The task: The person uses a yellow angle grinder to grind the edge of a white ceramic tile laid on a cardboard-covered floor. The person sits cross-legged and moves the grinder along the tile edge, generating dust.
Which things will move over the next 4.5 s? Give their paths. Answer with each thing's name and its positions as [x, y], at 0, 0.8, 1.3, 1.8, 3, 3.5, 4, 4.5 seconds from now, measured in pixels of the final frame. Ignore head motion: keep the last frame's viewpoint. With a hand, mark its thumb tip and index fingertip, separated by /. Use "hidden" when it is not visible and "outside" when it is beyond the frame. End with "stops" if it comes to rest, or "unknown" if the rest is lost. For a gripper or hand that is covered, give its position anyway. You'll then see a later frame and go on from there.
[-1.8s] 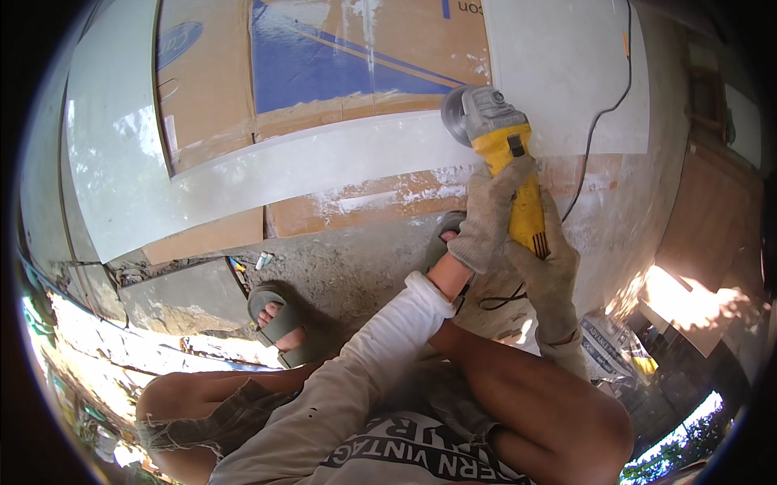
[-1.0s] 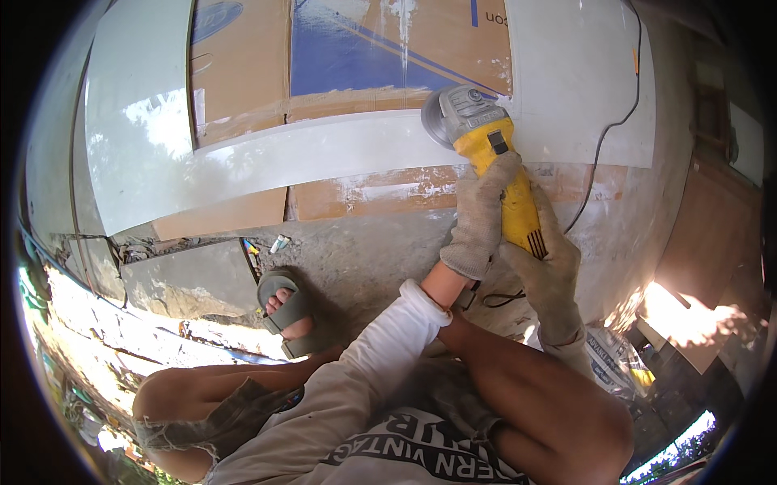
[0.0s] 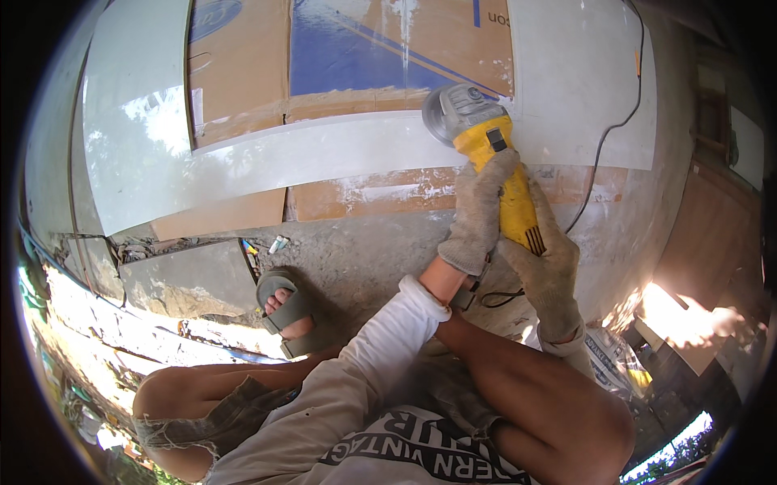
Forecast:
yellow angle grinder: [490, 152] [513, 152] [525, 156] [526, 155] [507, 161] [504, 161] [508, 160] [501, 158]
left hand: [505, 156]/[510, 154] [528, 155]/[530, 156] [540, 158]/[540, 160] [547, 163]/[542, 160] [514, 150]/[503, 156] [511, 153]/[497, 156] [515, 153]/[498, 152] [503, 149]/[490, 154]
right hand: [505, 242]/[533, 182] [519, 236]/[548, 184] [526, 236]/[558, 189] [511, 264]/[547, 201] [485, 251]/[529, 188] stops

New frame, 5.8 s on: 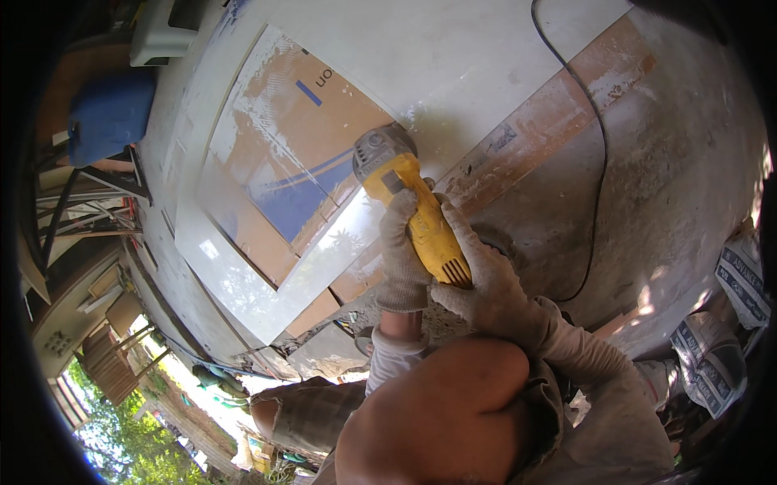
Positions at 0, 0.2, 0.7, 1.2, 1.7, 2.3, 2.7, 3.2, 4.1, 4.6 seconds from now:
yellow angle grinder: [410, 200] [412, 199] [405, 201] [397, 207] [391, 215] [412, 202] [411, 203] [406, 205] [400, 209] [385, 222]
left hand: [405, 194]/[425, 182] [403, 192]/[423, 182] [400, 194]/[421, 184] [391, 201]/[413, 188] [382, 209]/[409, 197] [408, 197]/[430, 183] [408, 196]/[427, 183] [400, 195]/[421, 186] [391, 199]/[415, 190] [375, 213]/[401, 202]
right hand: [443, 290]/[455, 201] [442, 289]/[456, 198] [436, 288]/[447, 202] [433, 290]/[437, 209] [433, 296]/[431, 218] [446, 289]/[456, 201] [445, 288]/[455, 202] [439, 289]/[447, 207] [436, 289]/[441, 203] [424, 301]/[423, 223]

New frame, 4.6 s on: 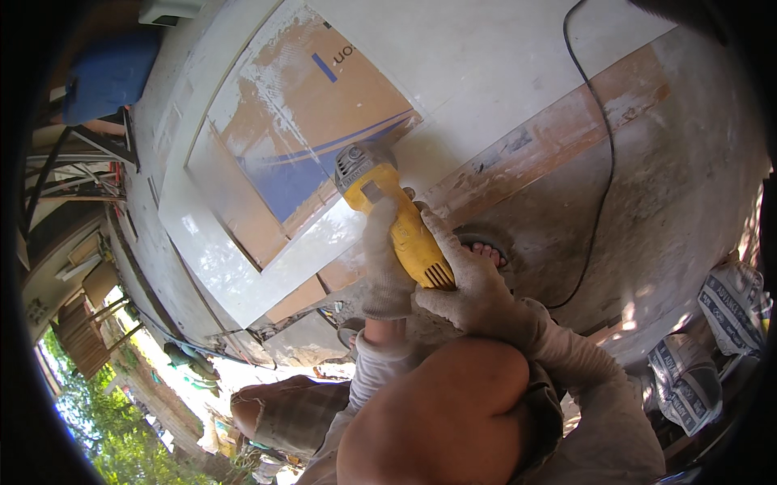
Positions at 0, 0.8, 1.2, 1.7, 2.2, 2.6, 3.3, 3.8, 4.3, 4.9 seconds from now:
yellow angle grinder: [391, 211] [421, 198] [404, 201] [394, 209] [384, 216] [370, 227] [454, 154] [412, 184] [404, 191] [385, 198]
left hand: [382, 200]/[408, 192] [414, 190]/[434, 182] [399, 191]/[422, 186] [385, 199]/[410, 191] [373, 207]/[398, 199] [362, 216]/[387, 200] [466, 169]/[487, 139] [415, 180]/[440, 157] [404, 183]/[428, 163] [386, 188]/[407, 169]
right hand: [424, 296]/[430, 216] [443, 290]/[462, 205] [435, 288]/[446, 207] [426, 294]/[435, 216] [419, 297]/[424, 217] [422, 297]/[414, 215] [487, 252]/[474, 161] [433, 251]/[417, 171] [419, 252]/[405, 176] [397, 255]/[381, 181]

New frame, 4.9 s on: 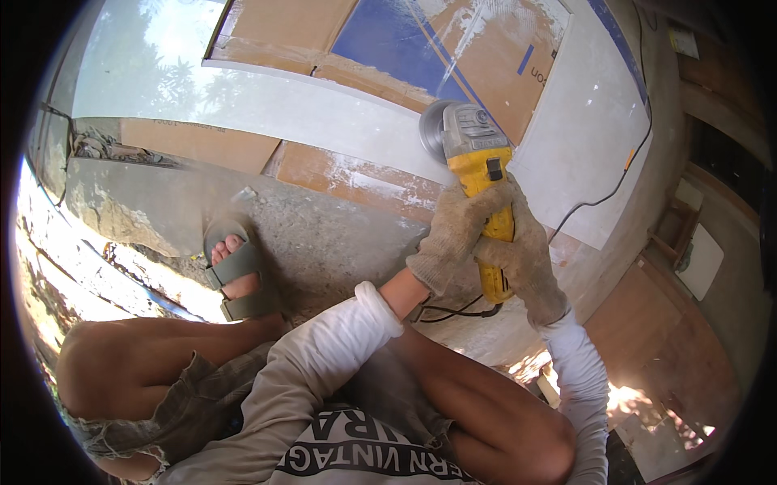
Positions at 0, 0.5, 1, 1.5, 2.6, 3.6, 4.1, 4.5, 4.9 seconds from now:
yellow angle grinder: [482, 183] [478, 181] [483, 184] [485, 187] [492, 194] [498, 198] [500, 199] [502, 203] [507, 207]
left hand: [505, 187]/[502, 183] [502, 185]/[499, 181] [505, 191]/[501, 185] [509, 193]/[503, 188] [515, 200]/[510, 196] [520, 203]/[513, 202] [522, 206]/[515, 203] [523, 209]/[517, 206] [526, 213]/[522, 210]
right hand: [472, 237]/[493, 172] [467, 236]/[488, 174] [473, 239]/[491, 176] [476, 242]/[496, 181] [481, 245]/[500, 188] [486, 248]/[507, 193] [489, 249]/[508, 193] [492, 250]/[511, 197] [499, 257]/[509, 208]

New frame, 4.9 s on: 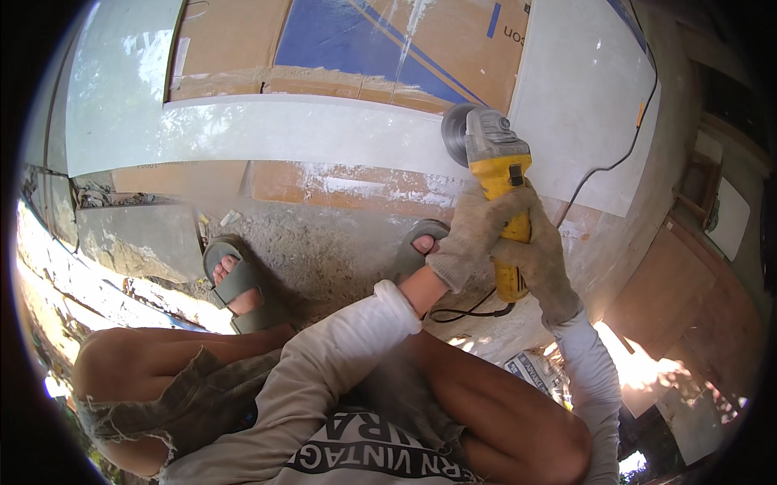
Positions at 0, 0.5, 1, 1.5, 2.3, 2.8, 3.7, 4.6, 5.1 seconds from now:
yellow angle grinder: [500, 187] [492, 187] [461, 168] [458, 169] [466, 172] [471, 174] [461, 166] stops
left hand: [522, 191]/[521, 188] [518, 192]/[516, 185] [487, 171]/[487, 169] [484, 171]/[485, 169] [491, 175]/[491, 174] [496, 176]/[494, 175] [489, 170]/[488, 163] [477, 167]/[477, 162] [483, 170]/[483, 164]
right hand: [496, 245]/[504, 188] [484, 248]/[508, 177] [451, 232]/[478, 154] [450, 229]/[480, 157] [456, 232]/[479, 162] [461, 232]/[484, 164] [455, 229]/[475, 156] stops

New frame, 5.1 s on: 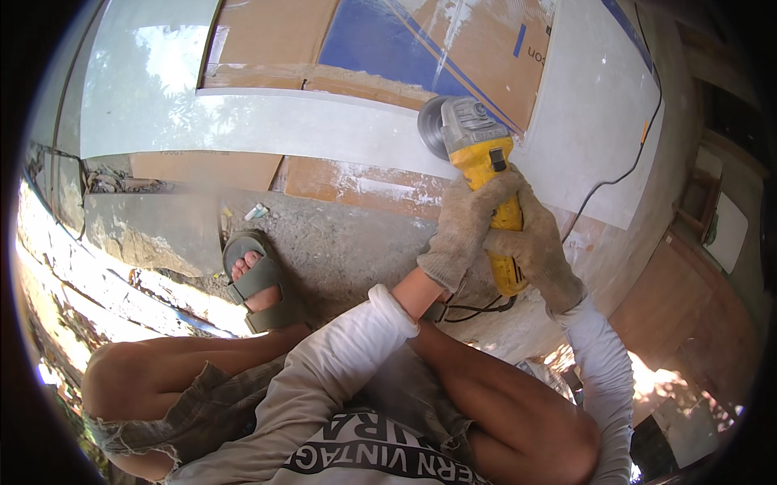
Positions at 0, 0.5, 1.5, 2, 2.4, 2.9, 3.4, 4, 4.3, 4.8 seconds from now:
yellow angle grinder: [484, 173] [490, 177] [499, 181] [504, 184] [508, 187] [512, 189] [516, 191] [499, 178] stops
left hand: [510, 179]/[508, 174] [513, 178]/[509, 177] [523, 187]/[518, 184] [527, 191]/[524, 186] [531, 193]/[526, 190] [534, 197]/[530, 193] [537, 198]/[534, 194] [524, 183]/[520, 180] [517, 176]/[514, 177] [521, 184]/[517, 183]
right hand: [483, 231]/[498, 164] [490, 234]/[499, 172] [499, 237]/[505, 183] [502, 238]/[511, 184] [506, 241]/[518, 182] [511, 244]/[517, 191] [517, 247]/[520, 193] [499, 236]/[509, 174] [492, 234]/[500, 171] [496, 238]/[506, 177]

